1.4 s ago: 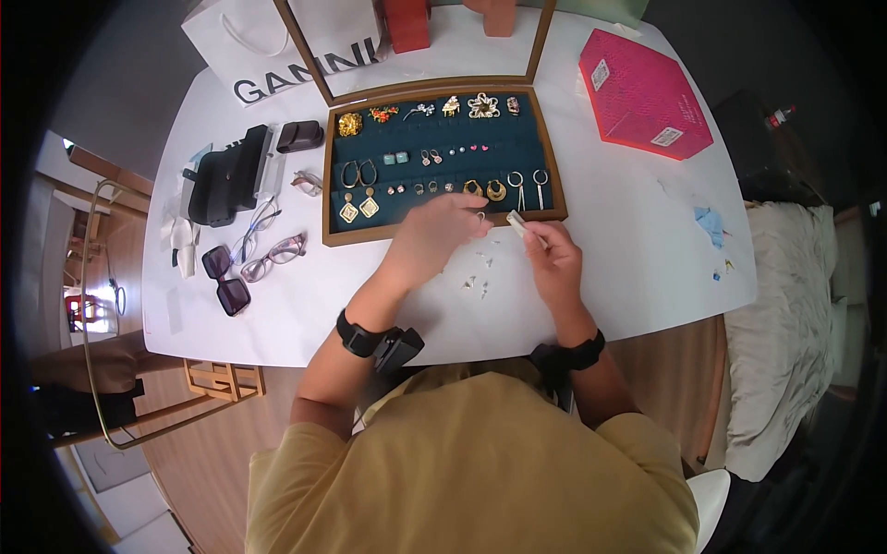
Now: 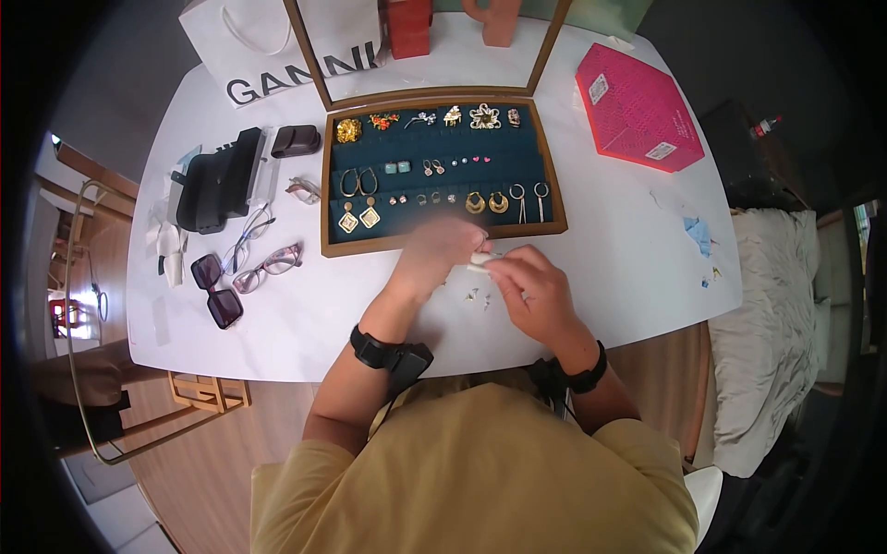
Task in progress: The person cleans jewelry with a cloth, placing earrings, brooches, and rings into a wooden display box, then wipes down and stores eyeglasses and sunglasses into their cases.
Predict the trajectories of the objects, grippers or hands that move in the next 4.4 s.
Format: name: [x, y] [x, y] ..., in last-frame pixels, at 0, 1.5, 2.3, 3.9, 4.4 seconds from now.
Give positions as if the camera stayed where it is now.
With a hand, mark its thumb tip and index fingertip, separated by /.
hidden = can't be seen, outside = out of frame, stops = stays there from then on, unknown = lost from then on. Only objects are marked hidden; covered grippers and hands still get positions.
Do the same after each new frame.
small cream polishing cloth: [482, 260] [565, 166] hidden [564, 166] [564, 165]
left hand: [473, 236]/[480, 236] [498, 165]/[502, 164] [500, 151]/[507, 154] [507, 159]/[503, 154] [507, 162]/[499, 153]
right hand: [498, 275]/[491, 266] [575, 173]/[567, 167] unknown

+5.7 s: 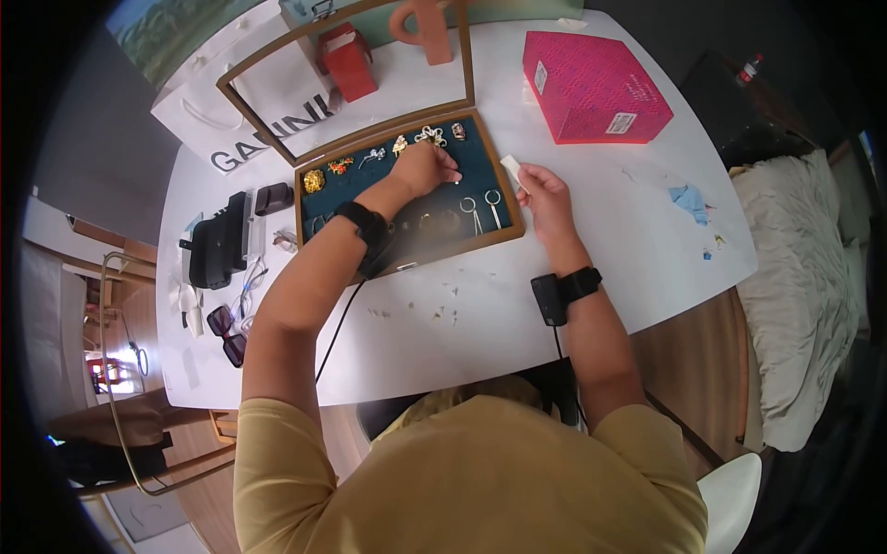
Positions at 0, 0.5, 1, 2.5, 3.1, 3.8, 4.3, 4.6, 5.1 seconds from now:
small cream polishing cloth: [511, 166] [510, 165] [511, 166] [430, 255] [429, 260] [529, 183] stops
left hand: [458, 180]/[450, 171] [457, 181]/[447, 171] [411, 259]/[410, 252] [422, 265]/[428, 252] [422, 266]/[430, 250] [429, 261]/[442, 265] [442, 259]/[454, 245] [449, 189]/[458, 191] [473, 164]/[471, 160]
right hand: [520, 171]/[515, 167] [520, 171]/[515, 166] [519, 171]/[515, 166] [447, 262]/[444, 254] [447, 269]/[442, 263] [534, 182]/[534, 180] stops

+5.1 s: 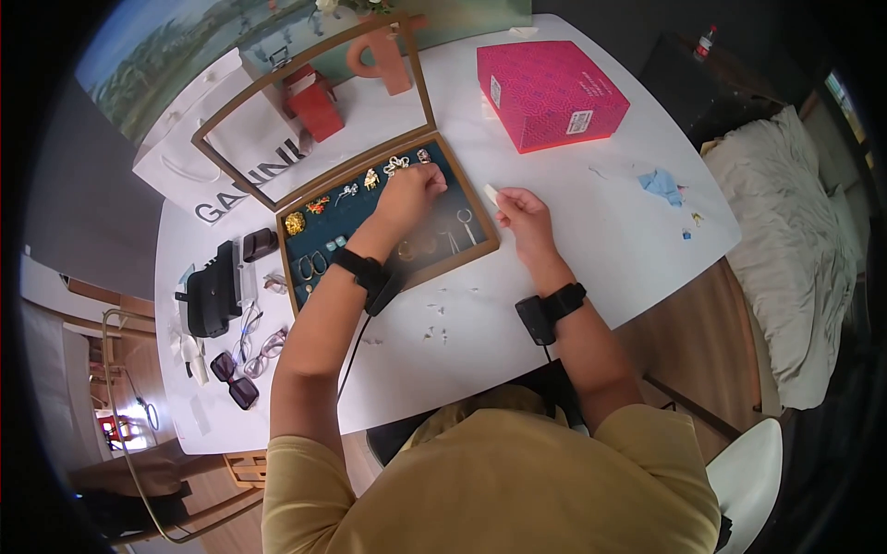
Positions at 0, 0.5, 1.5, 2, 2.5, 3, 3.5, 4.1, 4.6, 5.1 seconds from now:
small cream polishing cloth: [492, 194] [490, 194] [490, 194] [490, 194] [490, 195] [490, 194] [488, 197] [471, 220] [431, 309] [433, 302]
left hand: [440, 187]/[438, 183] [445, 184]/[439, 182] [438, 201]/[442, 193] [437, 190]/[439, 183] [433, 203]/[437, 196] [435, 203]/[438, 200] [423, 351]/[410, 341] [411, 316]/[408, 314] [422, 311]/[415, 299] [421, 314]/[417, 288]

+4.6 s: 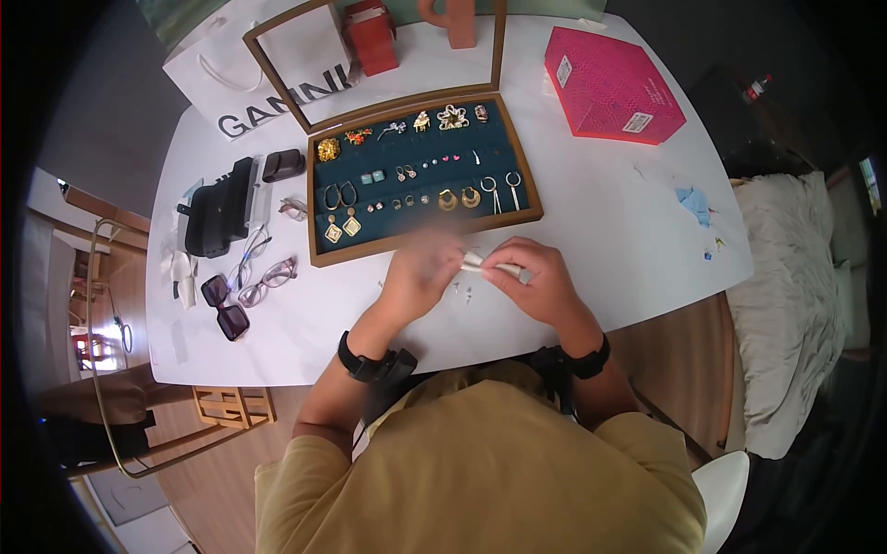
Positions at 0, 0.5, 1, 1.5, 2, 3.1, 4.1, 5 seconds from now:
small cream polishing cloth: [475, 262] [479, 255] [469, 270] [541, 151] [540, 148] [538, 149] [538, 148] [453, 294]
left hand: [460, 264]/[456, 249] [458, 266]/[461, 238] [454, 252]/[458, 242] [476, 211]/[471, 212] [505, 149]/[508, 139] [502, 144]/[503, 138] [496, 150]/[497, 142] [445, 305]/[441, 285]
right hand: [490, 271]/[492, 263] [493, 264]/[494, 257] [480, 277]/[481, 270] [550, 152]/[545, 151] [549, 152]/[546, 150] [546, 152]/[543, 150] [547, 151]/[543, 150] [463, 298]/[467, 290]

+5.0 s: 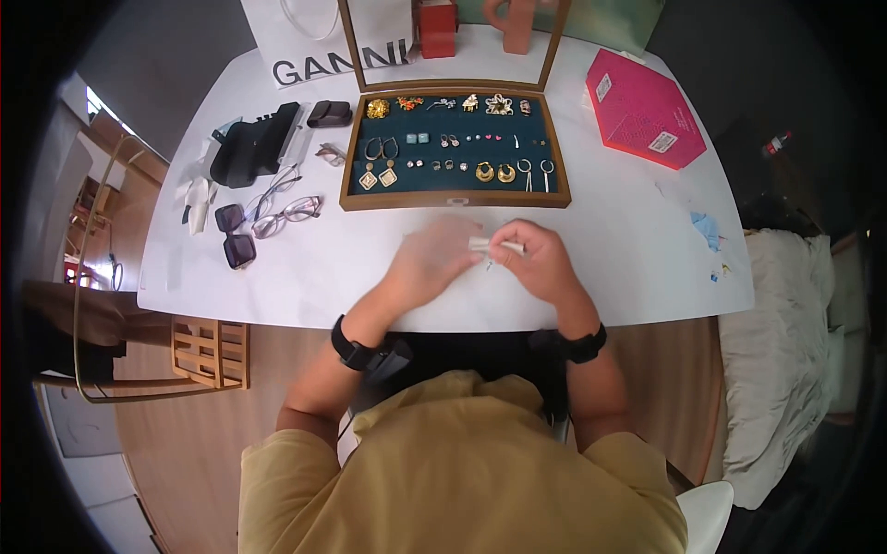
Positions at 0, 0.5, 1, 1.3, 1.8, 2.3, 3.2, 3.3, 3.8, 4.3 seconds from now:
small cream polishing cloth: [482, 245] [472, 291] [490, 235] [450, 253] [458, 251] [467, 255] [461, 252] [463, 253] [464, 261] [445, 260]
left hand: [471, 256]/[472, 236] [455, 298]/[454, 292] [404, 264]/[397, 245] [423, 264]/[420, 233] [428, 267]/[442, 255] [453, 259]/[462, 241] [447, 246]/[452, 238] [448, 247]/[453, 239] [455, 247]/[458, 236] [412, 288]/[427, 284]
right hand: [491, 250]/[496, 245] [466, 296]/[466, 282] [490, 243]/[493, 233] [447, 267]/[452, 242] [469, 234]/[480, 228] [489, 266]/[494, 254] [482, 255]/[482, 246] [487, 252]/[486, 246] [467, 282]/[467, 257] [494, 275]/[501, 265]

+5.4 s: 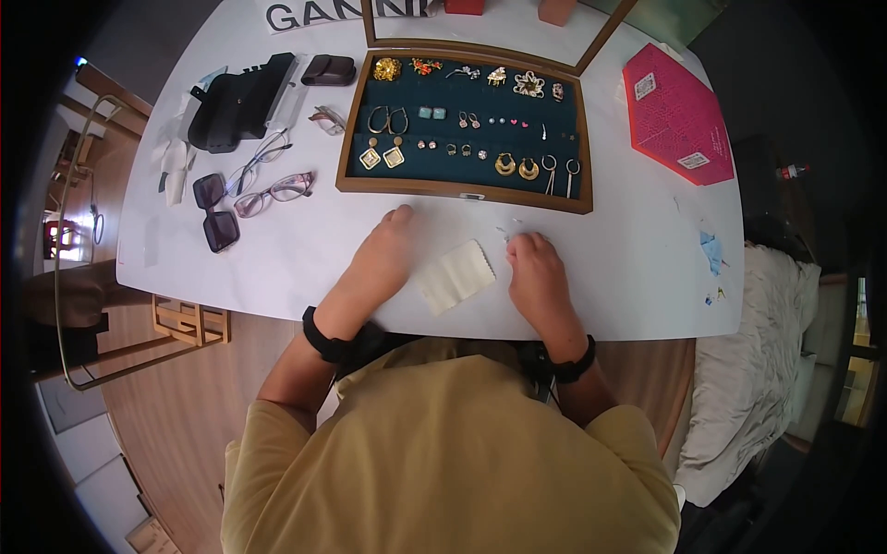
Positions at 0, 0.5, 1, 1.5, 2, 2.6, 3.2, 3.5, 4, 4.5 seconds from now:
left hand: [420, 237]/[418, 231] [418, 234]/[417, 228] [427, 236]/[420, 232] [442, 271]/[428, 249] [416, 244]/[416, 232] [408, 241]/[409, 230] [436, 267]/[433, 257] [409, 239]/[404, 232] [416, 238]/[411, 232] [421, 247]/[419, 242]
right hand: [514, 256]/[515, 254] [468, 272]/[466, 267] [520, 266]/[528, 256] [505, 261]/[512, 260] [511, 244]/[520, 232] [487, 262]/[490, 261] [499, 236]/[504, 237] [488, 259]/[489, 253] [547, 243]/[556, 239] [493, 264]/[495, 260]

